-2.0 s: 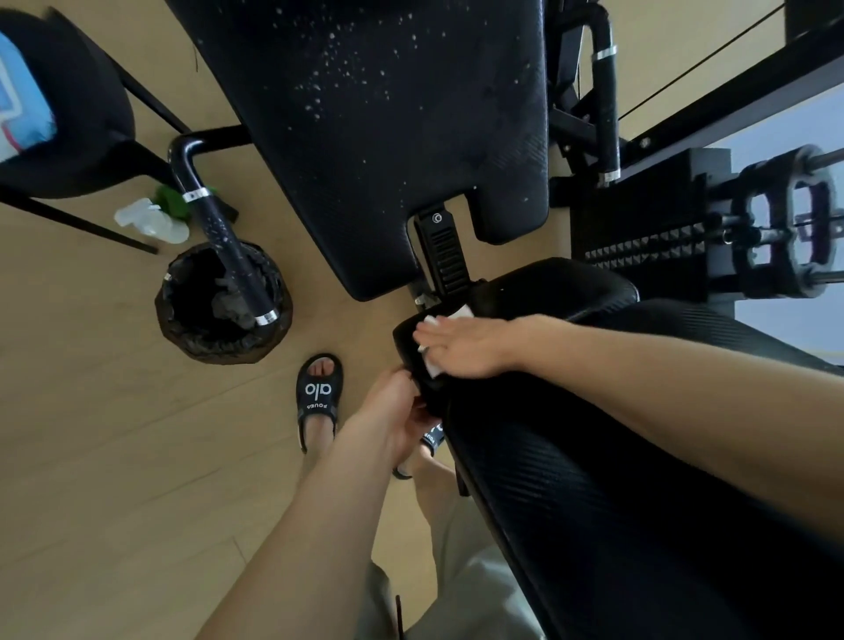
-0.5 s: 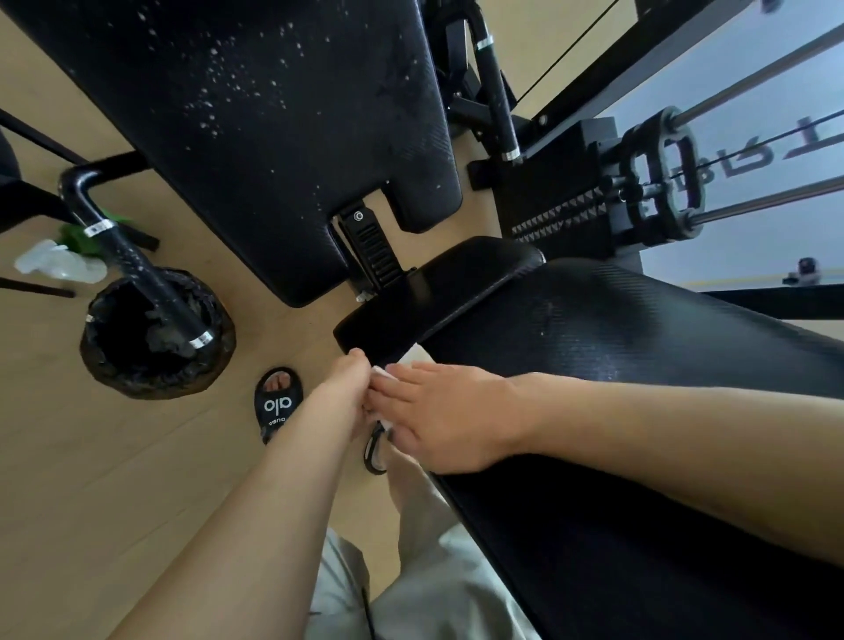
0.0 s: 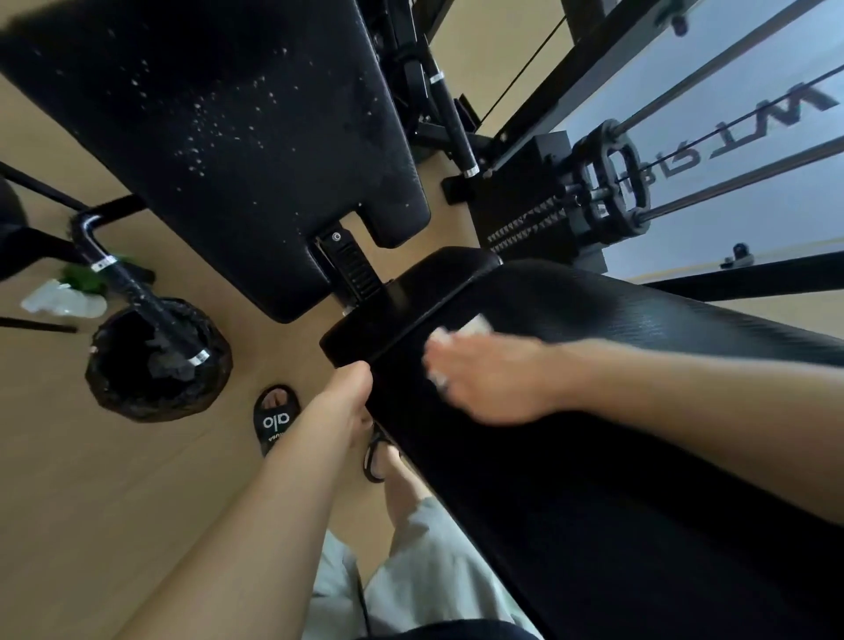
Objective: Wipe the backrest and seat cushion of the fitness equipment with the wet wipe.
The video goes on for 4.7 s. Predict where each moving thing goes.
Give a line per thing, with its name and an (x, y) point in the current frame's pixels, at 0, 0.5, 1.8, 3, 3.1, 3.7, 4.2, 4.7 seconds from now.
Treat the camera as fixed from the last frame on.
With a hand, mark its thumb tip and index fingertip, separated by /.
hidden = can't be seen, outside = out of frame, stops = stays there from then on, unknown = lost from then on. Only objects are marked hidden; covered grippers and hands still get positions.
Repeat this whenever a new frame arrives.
white wet wipe: (455, 343) (548, 261) (312, 348) (145, 263) (114, 272) (111, 263) (130, 262) (155, 295)
left hand: (365, 375)/(383, 378) (373, 373)/(389, 374) (283, 324)/(304, 325) (34, 298)/(51, 295) (30, 278)/(42, 273) (116, 225)/(103, 194) (111, 230)/(103, 193) (112, 219)/(102, 189)
right hand: (443, 375)/(441, 372) (554, 260)/(556, 264) (293, 352)/(287, 336) (144, 274)/(140, 282) (104, 283)/(113, 280) (114, 273)/(131, 252) (146, 278)/(152, 270) (141, 300)/(162, 296)

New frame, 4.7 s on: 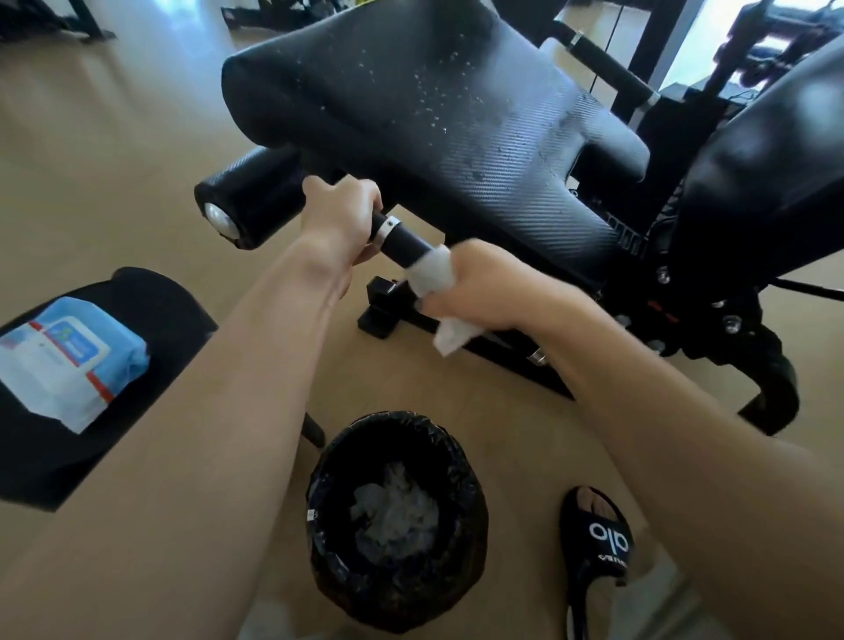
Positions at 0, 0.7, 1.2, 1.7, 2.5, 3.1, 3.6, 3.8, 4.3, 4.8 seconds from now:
white wet wipe: (438, 290) (504, 327) (428, 272) (609, 259) (586, 223) (524, 184) (530, 183) (588, 210) (595, 245) (545, 216)
left hand: (368, 200)/(342, 187) (369, 202)/(345, 188) (370, 197)/(346, 190) (360, 188)/(341, 179) (471, 156)/(450, 130) (424, 178)/(417, 155) (421, 175)/(414, 152) (424, 175)/(415, 153) (421, 173)/(415, 150) (402, 184)/(403, 164)
right hand: (423, 303)/(442, 295) (512, 334)/(524, 334) (421, 284)/(453, 272) (613, 217)/(589, 232) (536, 236)/(553, 195) (506, 209)/(491, 169) (519, 198)/(501, 160) (572, 221)/(565, 185) (586, 265)/(586, 226) (524, 249)/(515, 207)

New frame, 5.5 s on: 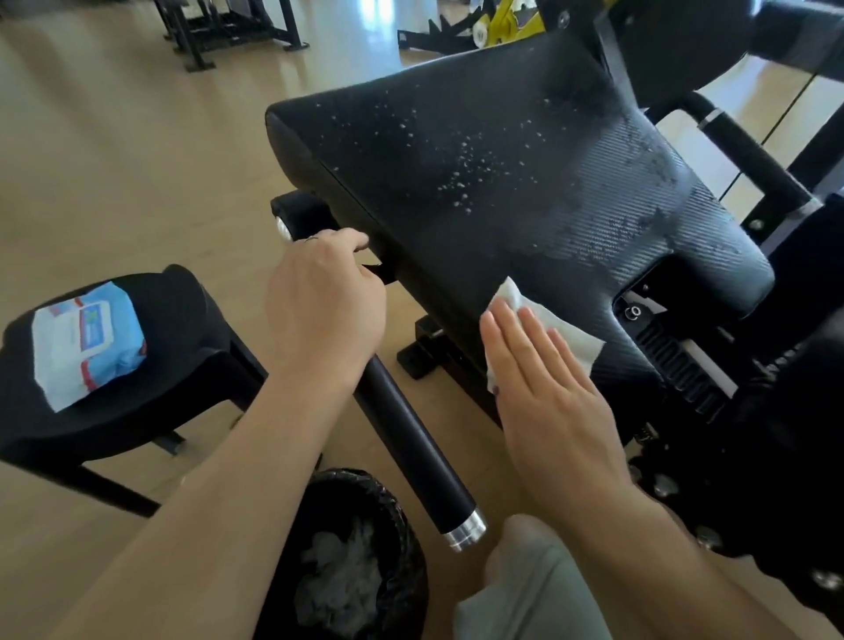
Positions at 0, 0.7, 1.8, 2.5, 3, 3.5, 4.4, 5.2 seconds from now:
white wet wipe: (538, 334) (444, 228) (347, 124) (440, 185) (472, 255) (549, 343) (596, 387) (499, 305)
left hand: (336, 260)/(352, 223) (335, 265)/(349, 220) (330, 275)/(333, 238) (366, 259)/(372, 209) (366, 265)/(381, 218) (371, 261)/(385, 218) (371, 259)/(385, 221) (367, 255)/(385, 220)
right hand: (517, 389)/(502, 317) (409, 273)/(398, 210) (307, 167)/(294, 102) (393, 225)/(393, 166) (420, 294)/(426, 228) (514, 366)/(521, 306) (562, 396)/(584, 341) (461, 360)/(504, 270)

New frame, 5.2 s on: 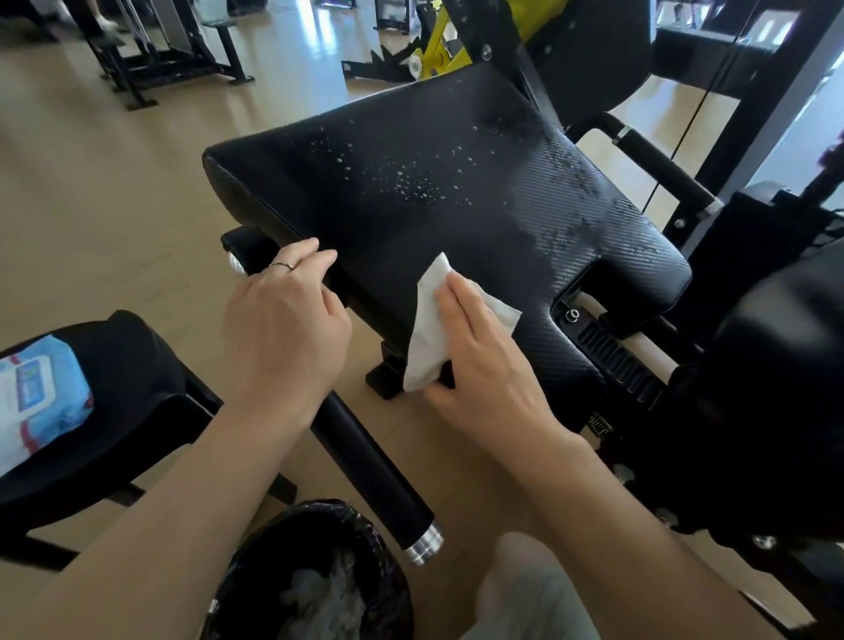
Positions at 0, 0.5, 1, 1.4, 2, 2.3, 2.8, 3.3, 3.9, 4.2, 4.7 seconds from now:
white wet wipe: (446, 321) (478, 316) (456, 288) (532, 357) (501, 246) (497, 204) (498, 174) (408, 303) (477, 276) (542, 284) (546, 281)
left hand: (312, 286)/(328, 251) (317, 286)/(329, 250) (315, 286)/(329, 253) (322, 295)/(326, 258) (315, 291)/(325, 253) (311, 292)/(324, 253) (311, 289)/(325, 249) (310, 287)/(322, 249) (321, 288)/(327, 252) (329, 296)/(328, 255) (382, 275)/(364, 246)
right hand: (416, 378)/(447, 288) (494, 280)/(528, 245) (432, 327)/(438, 273) (506, 402)/(526, 356) (474, 271)/(497, 234) (485, 231)/(496, 195) (481, 196)/(494, 168) (414, 349)/(388, 318) (454, 319)/(463, 274) (513, 314)/(531, 276) (500, 305)/(538, 277)

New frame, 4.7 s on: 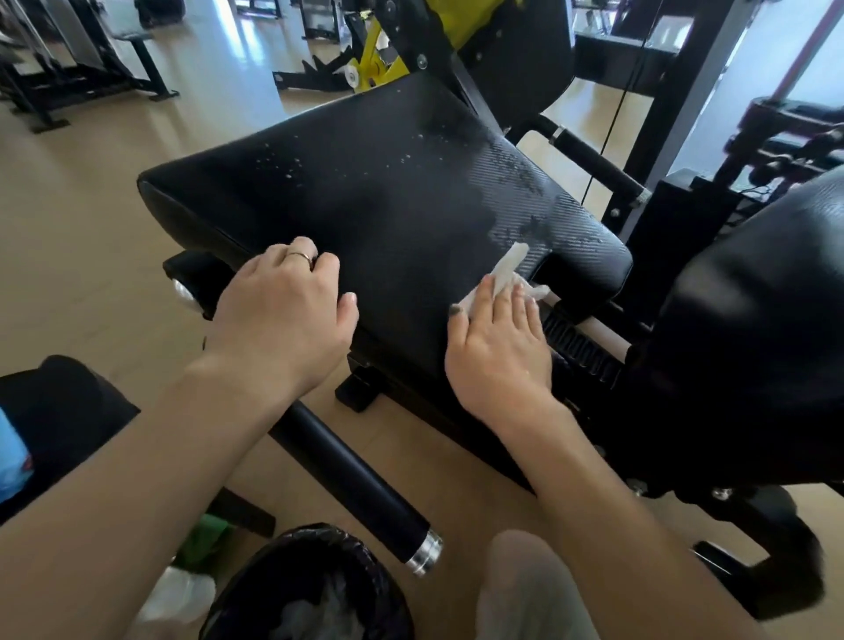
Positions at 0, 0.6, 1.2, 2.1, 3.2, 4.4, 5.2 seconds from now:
white wet wipe: (506, 278) (378, 236) (539, 222) (539, 182) (542, 157) (519, 138) (404, 65)
left hand: (348, 288)/(325, 261) (336, 286)/(323, 246) (439, 304)/(456, 195) (441, 306)/(454, 212) (439, 308)/(460, 207) (435, 303)/(459, 208) (433, 300)/(436, 202)
right hand: (467, 306)/(499, 275) (347, 278)/(367, 231) (515, 239)/(532, 229) (529, 203)/(540, 191) (525, 173)/(535, 165) (502, 155)/(512, 145) (391, 85)/(395, 75)

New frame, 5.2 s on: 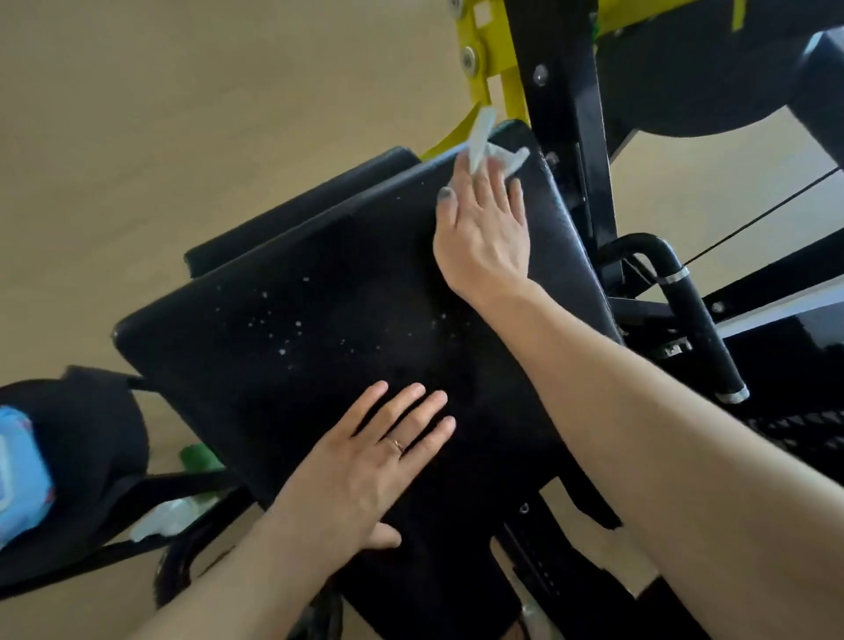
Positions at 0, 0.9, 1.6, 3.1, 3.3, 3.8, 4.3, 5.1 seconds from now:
white wet wipe: (488, 150) (460, 297) (422, 370) (258, 284) (250, 270) (355, 223) (439, 290) (608, 381)
left hand: (398, 539)/(447, 409) (319, 489)/(240, 433) (314, 488)/(241, 414) (264, 448)/(231, 410) (263, 451)/(230, 418) (264, 448)/(232, 416) (265, 451)/(224, 431) (455, 395)/(429, 375)
right hand: (456, 189)/(475, 149) (436, 365)/(449, 308) (446, 429)/(429, 370) (247, 346)/(257, 291) (264, 313)/(265, 268) (332, 273)/(351, 228) (396, 335)/(425, 285) (573, 410)/(597, 368)

